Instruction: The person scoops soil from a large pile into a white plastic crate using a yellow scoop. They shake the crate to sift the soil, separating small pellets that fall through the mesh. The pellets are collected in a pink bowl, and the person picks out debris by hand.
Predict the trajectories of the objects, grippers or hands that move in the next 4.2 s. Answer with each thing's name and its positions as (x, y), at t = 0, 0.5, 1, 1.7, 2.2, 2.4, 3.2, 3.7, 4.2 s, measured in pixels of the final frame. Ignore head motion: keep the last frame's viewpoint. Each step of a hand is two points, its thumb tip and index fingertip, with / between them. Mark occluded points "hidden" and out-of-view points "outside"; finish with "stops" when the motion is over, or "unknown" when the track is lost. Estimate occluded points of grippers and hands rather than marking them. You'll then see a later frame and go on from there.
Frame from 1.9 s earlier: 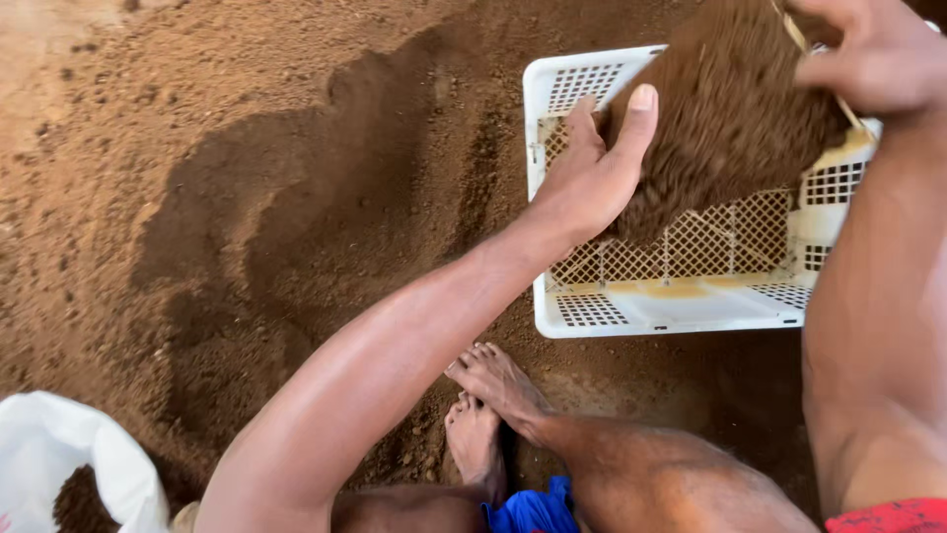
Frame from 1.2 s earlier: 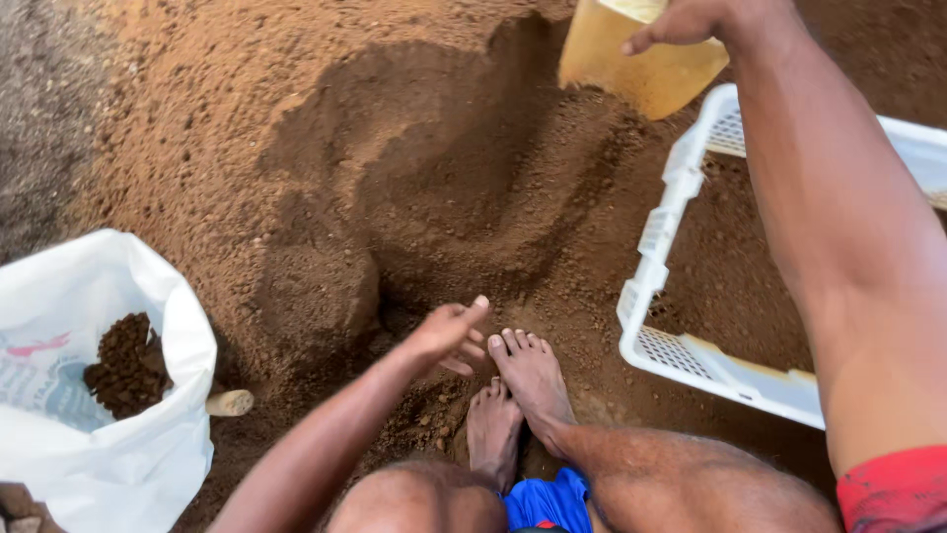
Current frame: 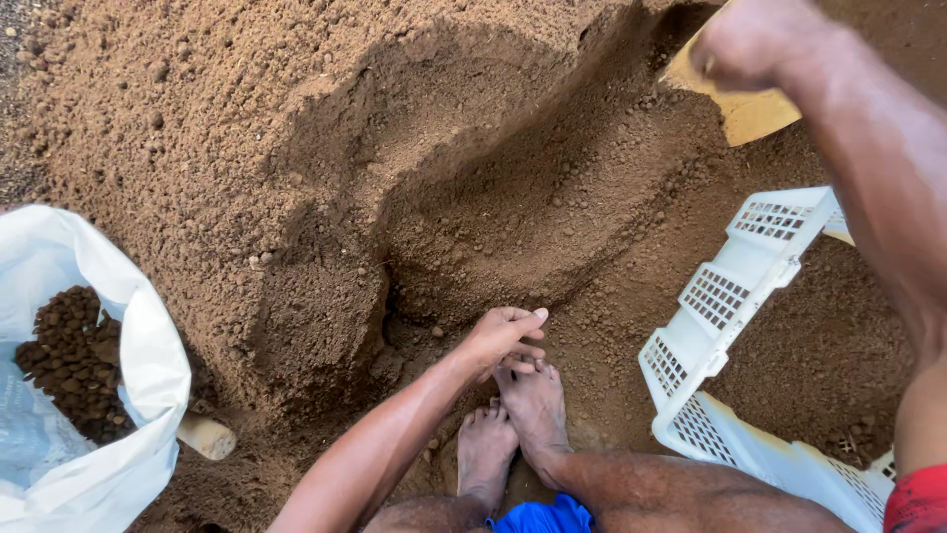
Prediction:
small piece of debris: hidden hidden hidden hidden (485, 206) (484, 207) (522, 257) (524, 274) (415, 253)
left hand: (544, 309)/(539, 321) (543, 309)/(537, 317) (537, 308)/(531, 314) (526, 297)/(515, 298) (520, 299)/(514, 304) (518, 303)/(511, 305) (513, 262)/(515, 239) (516, 266)/(521, 267) (459, 285)/(453, 282)
right hand: (702, 89)/(708, 89) (671, 125)/(709, 133) (628, 129)/(613, 130) (639, 122)/(642, 126) (473, 209)/(470, 200) (467, 211)/(467, 198) (523, 266)/(517, 263) (526, 279)/(521, 275) (405, 258)/(403, 247)

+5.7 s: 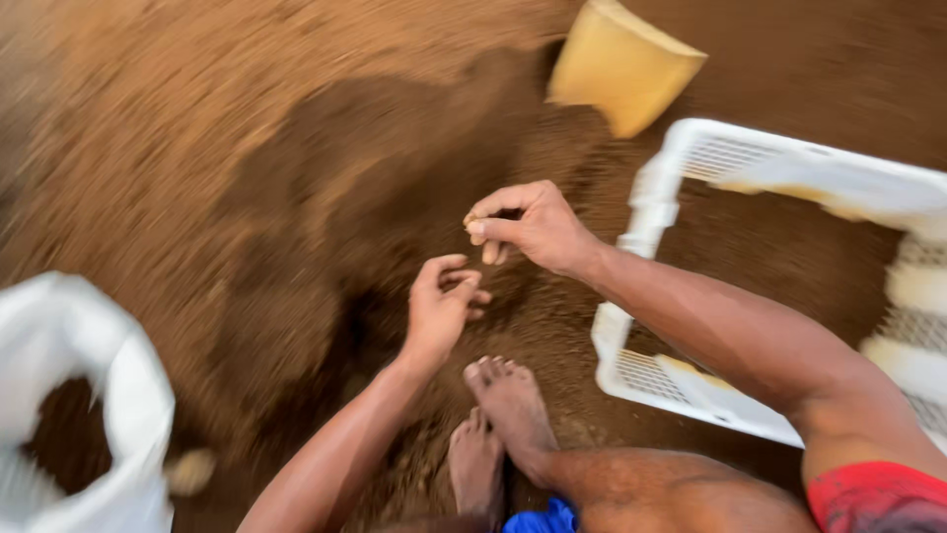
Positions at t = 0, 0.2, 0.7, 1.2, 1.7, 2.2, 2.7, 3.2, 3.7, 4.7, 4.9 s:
yellow plastic scoop: (624, 68) (624, 68) (624, 68) (615, 74) (604, 110) (606, 115) (594, 133) (595, 134) (545, 183) (436, 255) (520, 203)
small piece of debris: (471, 225) (708, 120) hidden hidden hidden hidden hidden hidden hidden hidden hidden
left hand: (473, 277)/(464, 258) (546, 235)/(539, 210) (603, 171)/(596, 156) (491, 330)/(482, 337) (504, 330)/(500, 339) (512, 319)/(496, 323) (511, 299)/(494, 315) (511, 306)/(501, 311) (514, 308)/(489, 318) (437, 310)/(389, 295) (524, 281)/(458, 249)
right hand: (479, 223)/(473, 220) (717, 127)/(709, 125) outside (604, 69)/(625, 50) (602, 84)/(600, 68) (610, 94)/(607, 85) (604, 124)/(597, 119) (601, 116)/(596, 116) (544, 179)/(539, 182) (472, 231)/(451, 231) (568, 171)/(565, 176)

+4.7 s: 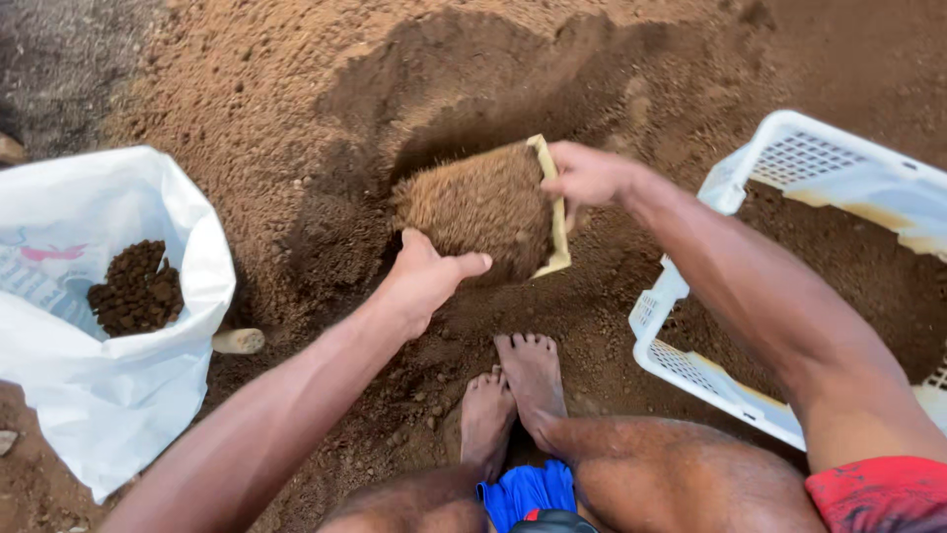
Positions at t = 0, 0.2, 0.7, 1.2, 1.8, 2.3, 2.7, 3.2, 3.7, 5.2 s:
yellow plastic scoop: (496, 207) (592, 165) outside (890, 154) (474, 46) (484, 140) (469, 148) (651, 81) (684, 10) (647, 58)
left hand: (487, 257)/(441, 237) (589, 233)/(525, 196) (806, 339)/(774, 240) (617, 238)/(621, 220) (472, 277)/(459, 264) (505, 278)/(501, 267) (505, 286)/(504, 283) (483, 285)/(475, 280) (480, 291)/(471, 294) (481, 288)/(469, 289)
right hand: (536, 191)/(514, 188) (645, 147)/(640, 154) (930, 292)/(932, 305) (526, 350)/(519, 342) (536, 83)/(523, 57) (489, 102)/(500, 47) (477, 157)/(514, 92) (557, 200)/(578, 169) (544, 238)/(544, 216) (504, 357)/(498, 340)

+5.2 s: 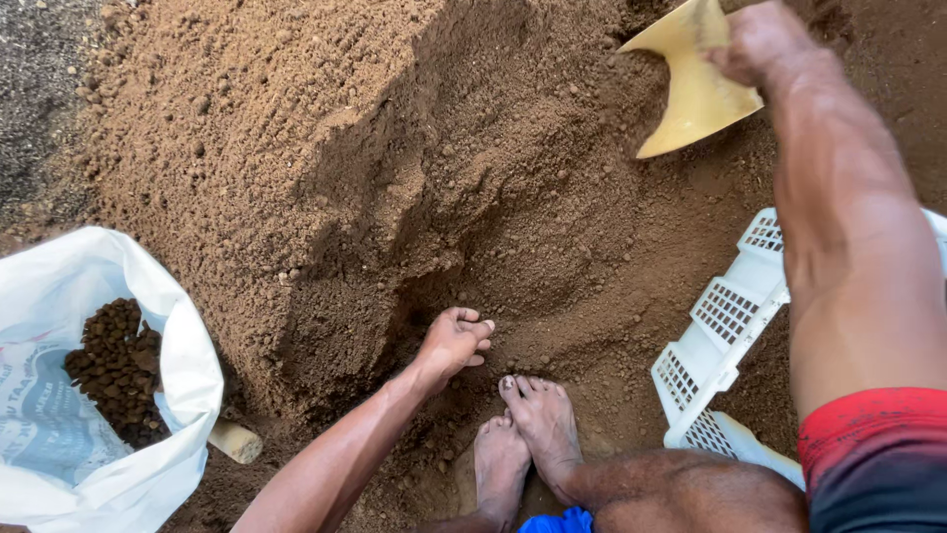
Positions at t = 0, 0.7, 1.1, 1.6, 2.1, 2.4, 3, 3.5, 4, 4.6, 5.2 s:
yellow plastic scoop: (698, 81) (567, 178) (533, 200) (487, 216) (685, 193) outside (805, 182) (642, 132) stops
left hand: (490, 324)/(477, 318) (517, 266)/(503, 286) (512, 260)/(496, 270) (495, 283)/(416, 240) (813, 368)/(716, 243) (895, 457)/(854, 310) (556, 367)/(546, 337) (514, 323)/(497, 301) (522, 317)/(509, 305) (528, 309)/(516, 303) (536, 318)/(527, 313)
right hand: (517, 405)/(510, 386) (598, 163)/(558, 145) (600, 201)/(588, 210) (591, 239)/(545, 233) (820, 267)/(782, 254) (929, 437)/(886, 413) (528, 412)/(521, 385) (518, 410)/(511, 387) (619, 216)/(638, 221) (654, 200)/(649, 215) (628, 254)/(631, 262)

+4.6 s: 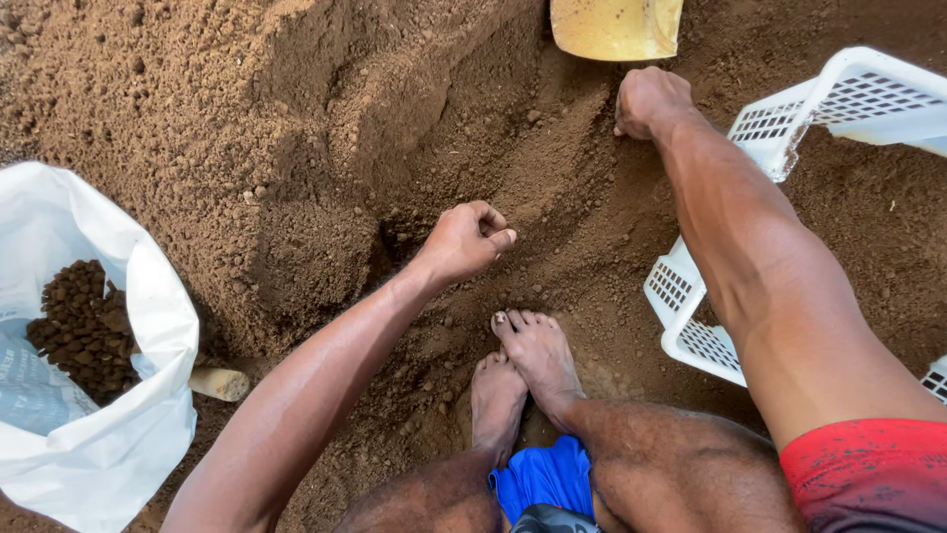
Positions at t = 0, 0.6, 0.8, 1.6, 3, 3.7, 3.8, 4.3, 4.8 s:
left hand: (513, 236)/(500, 233) (521, 243)/(512, 242) (517, 247)/(506, 244) (515, 249)/(502, 245) (473, 298)/(474, 300) (472, 271)/(480, 284) (471, 273)/(479, 284) (449, 248)/(490, 273) (447, 250)/(496, 280)
right hand: (633, 113)/(629, 130) (610, 173)/(614, 182) (606, 173)/(608, 178) (604, 150)/(600, 157) (509, 262)/(511, 259) (510, 262)/(515, 256) (508, 262)/(516, 256) (515, 279)/(512, 276) (500, 291)/(499, 286)

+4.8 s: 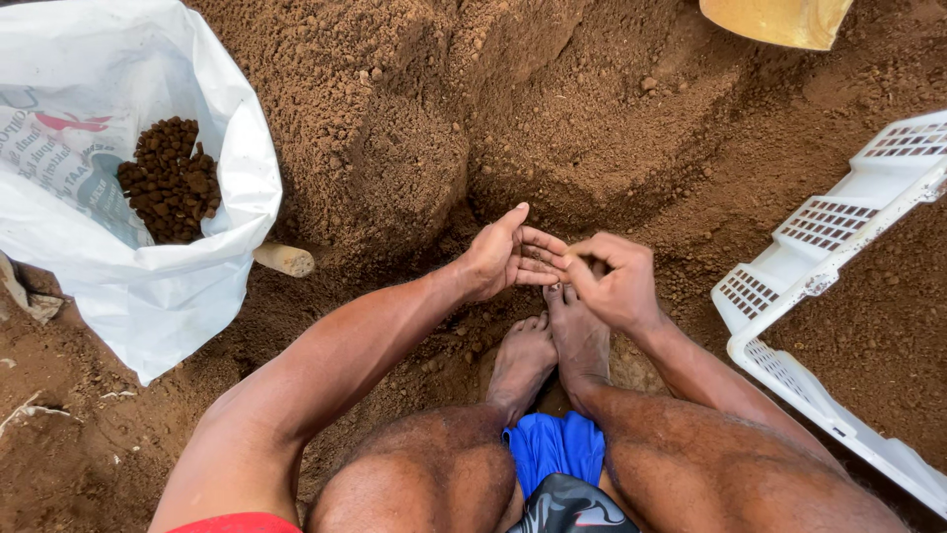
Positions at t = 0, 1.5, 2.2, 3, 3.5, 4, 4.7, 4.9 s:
handful of dark debris bits: (518, 258) (515, 255) (533, 246) (521, 208) (589, 202) (811, 256) (835, 280) (850, 269)
left hand: (521, 204)/(560, 248) (517, 212)/(547, 246) (538, 205)/(566, 238) (522, 168)/(554, 196) (601, 161)/(621, 198) (843, 222)/(847, 265) (874, 248)/(869, 289) (891, 236)/(888, 277)
right hand: (568, 255)/(567, 252) (565, 219)/(569, 217) (560, 256)/(564, 243) (566, 84)/(561, 87) (629, 229)/(638, 212) outside outside outside

